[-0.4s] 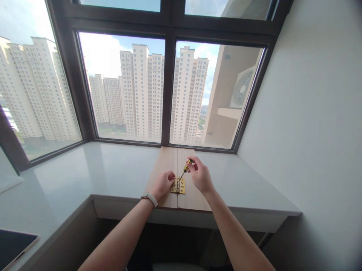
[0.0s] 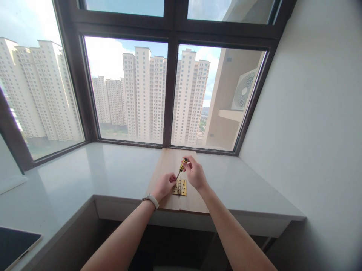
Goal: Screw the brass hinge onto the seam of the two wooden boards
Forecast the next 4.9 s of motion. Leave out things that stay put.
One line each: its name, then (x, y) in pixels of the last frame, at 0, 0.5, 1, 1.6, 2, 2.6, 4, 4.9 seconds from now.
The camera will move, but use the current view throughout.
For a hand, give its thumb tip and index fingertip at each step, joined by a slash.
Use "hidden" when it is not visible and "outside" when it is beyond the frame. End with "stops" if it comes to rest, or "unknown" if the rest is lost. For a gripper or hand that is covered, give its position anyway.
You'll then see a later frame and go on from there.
left hand: (177, 183)/(177, 182) (177, 183)/(177, 182) (177, 183)/(178, 183) (177, 183)/(178, 183) (176, 182)/(178, 182) (181, 167)/(182, 156) (178, 159)/(179, 155) (180, 159)/(179, 158)
right hand: (185, 163)/(182, 159) (183, 162)/(178, 159) (177, 161)/(177, 157) (177, 160)/(179, 159) (178, 161)/(176, 159) (178, 161)/(181, 159) (176, 187)/(176, 182) (176, 187)/(177, 182)

